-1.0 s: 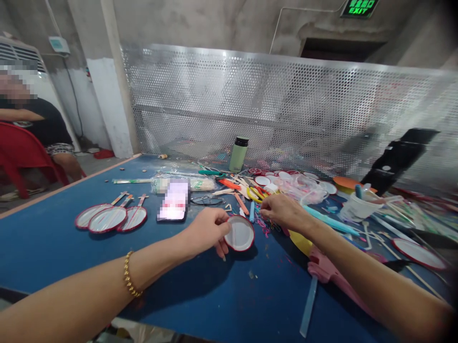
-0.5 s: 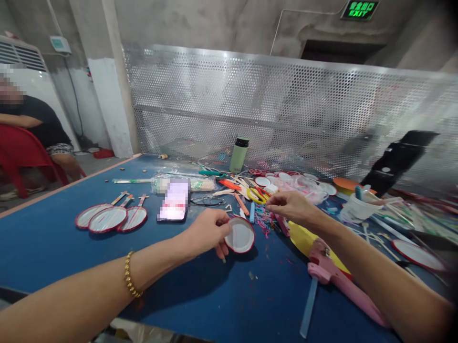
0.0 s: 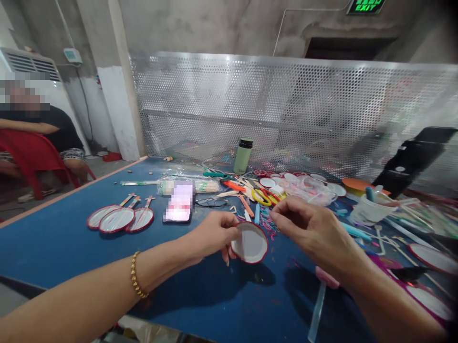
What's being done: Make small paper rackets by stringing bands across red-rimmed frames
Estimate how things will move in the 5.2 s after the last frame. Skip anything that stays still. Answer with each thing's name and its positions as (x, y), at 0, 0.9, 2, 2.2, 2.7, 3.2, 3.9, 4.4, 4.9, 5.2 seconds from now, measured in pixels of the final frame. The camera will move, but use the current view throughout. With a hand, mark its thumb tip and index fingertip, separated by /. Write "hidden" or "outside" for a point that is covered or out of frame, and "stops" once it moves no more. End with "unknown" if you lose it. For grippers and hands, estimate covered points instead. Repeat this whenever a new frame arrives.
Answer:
red-rimmed white racket frame: (250, 242) (242, 258) (236, 257) (236, 257) (240, 257) (245, 246) (268, 241) (263, 242) stops
light blue rubber band: hidden (256, 233) (242, 231) (254, 250) (263, 249) (262, 249) (264, 240) (264, 241) (261, 243) (259, 243)
left hand: (240, 237)/(244, 237) (240, 241)/(241, 238) (231, 220)/(232, 221) (241, 227)/(244, 227) (243, 288)/(234, 244) (245, 271)/(239, 239) (272, 280)/(262, 224) (264, 275)/(261, 225) stops
right hand: (272, 215)/(275, 224) (255, 234)/(258, 241) (248, 246)/(249, 258) (249, 249)/(240, 245) (253, 266)/(253, 231) (250, 270)/(253, 228) (260, 271)/(253, 225) (244, 263)/(250, 228) (246, 264)/(246, 230) (246, 267)/(245, 229)

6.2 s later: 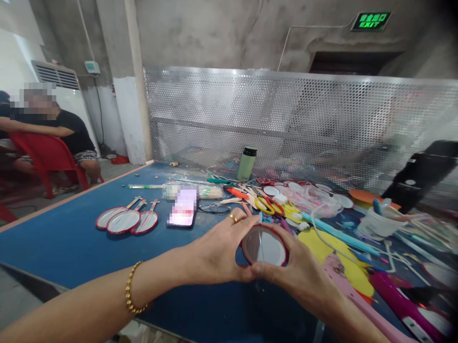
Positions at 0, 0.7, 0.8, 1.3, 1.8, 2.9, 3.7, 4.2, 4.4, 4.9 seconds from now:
red-rimmed white racket frame: (265, 247) (263, 247) (262, 248) (262, 249) (261, 247) (252, 236) (255, 228) (262, 236) (265, 236) (260, 232)
light blue rubber band: (260, 247) (263, 247) (262, 248) (261, 249) (261, 247) (250, 236) (254, 228) (258, 236) (261, 236) (259, 232)
left hand: (262, 277)/(266, 221) (262, 277)/(269, 224) (262, 277)/(270, 226) (260, 277)/(270, 233) (260, 275)/(270, 225) (252, 254)/(256, 224) (255, 245)/(256, 213) (260, 256)/(263, 218) (258, 231)/(256, 212) (252, 228)/(244, 239)
right hand: (249, 260)/(252, 228) (249, 261)/(252, 228) (250, 262)/(251, 230) (248, 263)/(251, 236) (249, 261)/(249, 229) (251, 246)/(246, 224) (271, 237)/(262, 238) (270, 242)/(264, 254) (273, 240)/(269, 256) (270, 237)/(267, 249)

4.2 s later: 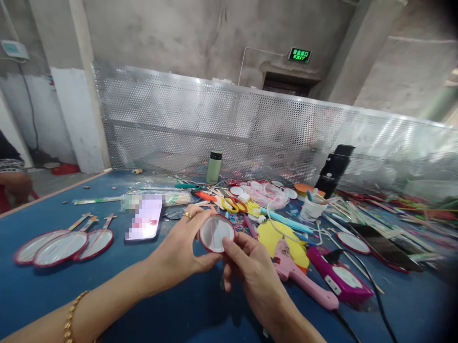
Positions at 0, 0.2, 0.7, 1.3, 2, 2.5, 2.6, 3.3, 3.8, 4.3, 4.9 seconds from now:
red-rimmed white racket frame: (217, 233) (219, 233) (217, 230) (212, 227) (210, 222) (210, 222) (210, 222) (211, 227) (217, 248) (219, 253) (198, 210)
light blue rubber band: (215, 233) (218, 233) (216, 230) (211, 227) (210, 222) (209, 222) (209, 222) (210, 227) (217, 248) (219, 253) (198, 210)
left hand: (218, 252)/(221, 216) (213, 229)/(215, 212) (209, 227)/(203, 239) (206, 228)/(196, 239) (203, 223)/(198, 232) (202, 223)/(198, 232) (203, 223)/(199, 232) (205, 228)/(198, 235) (207, 249)/(205, 251) (207, 253)/(205, 257) (191, 213)/(189, 221)
right hand: (224, 237)/(222, 249) (226, 235)/(226, 250) (224, 233)/(225, 244) (217, 244)/(216, 248) (214, 243)/(216, 249) (212, 241)/(217, 256) (212, 240)/(218, 258) (231, 230)/(232, 235) (217, 228)/(217, 232) (218, 234)/(215, 237) (243, 196)/(242, 200)

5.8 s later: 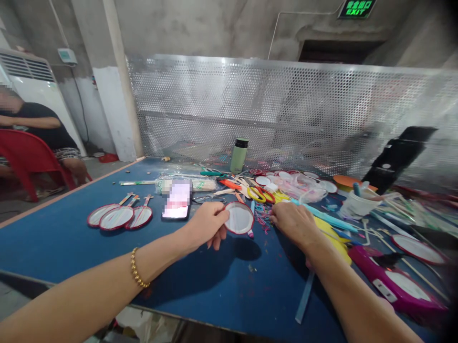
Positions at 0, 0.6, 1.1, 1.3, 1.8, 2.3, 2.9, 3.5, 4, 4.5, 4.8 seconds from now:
red-rimmed white racket frame: (238, 218) (240, 220) (241, 223) (243, 226) (238, 220) (239, 221) (244, 227) (240, 217) (246, 234) (247, 231) (246, 228)
light blue rubber band: (238, 218) (239, 220) (240, 223) (242, 226) (238, 220) (238, 221) (243, 227) (238, 217) (244, 234) (245, 230) (244, 228)
red rubber band: hidden hidden hidden hidden hidden (258, 213) (254, 211) (252, 203) (243, 214) (243, 211) (242, 210)
left hand: (229, 216)/(227, 223) (230, 216)/(228, 224) (232, 220)/(230, 226) (234, 223)/(231, 229) (231, 219)/(227, 226) (230, 218)/(227, 225) (236, 221)/(236, 228) (238, 212)/(239, 215) (246, 221)/(247, 226) (245, 218)/(250, 219) (246, 218)/(247, 224)
right hand: (273, 215)/(275, 218) (272, 210)/(272, 215) (261, 209)/(266, 213) (259, 206)/(263, 212) (268, 213)/(267, 215) (262, 213)/(259, 216) (253, 210)/(255, 213) (247, 210)/(248, 211) (243, 214)/(244, 216) stops

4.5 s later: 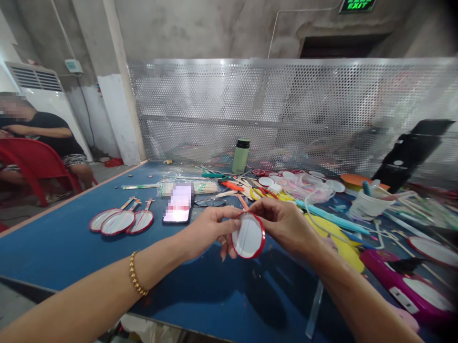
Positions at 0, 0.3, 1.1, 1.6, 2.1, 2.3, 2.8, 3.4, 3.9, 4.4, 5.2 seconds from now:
red-rimmed white racket frame: (248, 235) (247, 233) (244, 243) (241, 218) (243, 223) (243, 223) (241, 218) (240, 222) (240, 224) (240, 225) (235, 212)
light blue rubber band: (246, 235) (245, 233) (242, 244) (239, 218) (241, 223) (241, 223) (239, 218) (239, 220) (239, 222) (239, 223) (234, 212)
red rubber band: (244, 214) (243, 213) (251, 216) (258, 208) (243, 220) (242, 219) (240, 215) (241, 217) (241, 219) (242, 219) (237, 210)
left hand: (246, 223)/(252, 222) (247, 223)/(248, 228) (246, 224)/(245, 229) (237, 211)/(234, 220) (237, 216)/(238, 223) (237, 216)/(238, 222) (231, 213)/(236, 218) (233, 215)/(233, 222) (232, 218)/(234, 225) (234, 218)/(235, 226) (227, 208)/(230, 214)
right hand: (245, 217)/(247, 218) (245, 218)/(245, 220) (278, 189)/(277, 209) (256, 212)/(253, 200) (237, 231)/(237, 205) (236, 229)/(237, 210) (234, 221)/(232, 209) (234, 224)/(232, 209) (234, 224)/(232, 206) (234, 226)/(231, 213) (233, 215)/(228, 213)

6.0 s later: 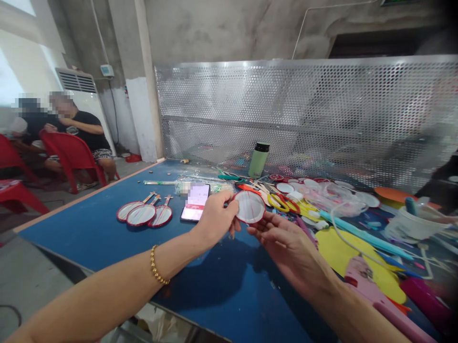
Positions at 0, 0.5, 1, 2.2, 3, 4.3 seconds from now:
red-rimmed white racket frame: (249, 207) (251, 210) (256, 213) (250, 205) (252, 206) (259, 230)
light blue rubber band: (248, 207) (250, 210) (255, 213) (250, 205) (251, 206) (258, 230)
red rubber band: (252, 207) (253, 210) (259, 213) (253, 205) (254, 206) (262, 231)
left hand: (240, 204)/(244, 209) (241, 208)/(246, 211) (245, 210)/(250, 213) (242, 204)/(244, 208) (244, 204)/(244, 210) (253, 228)/(252, 232)
right hand: (262, 236)/(251, 210) (261, 237)/(250, 210) (266, 229)/(261, 208) (255, 217)/(257, 229) (254, 220)/(256, 230) (312, 222)/(311, 227)

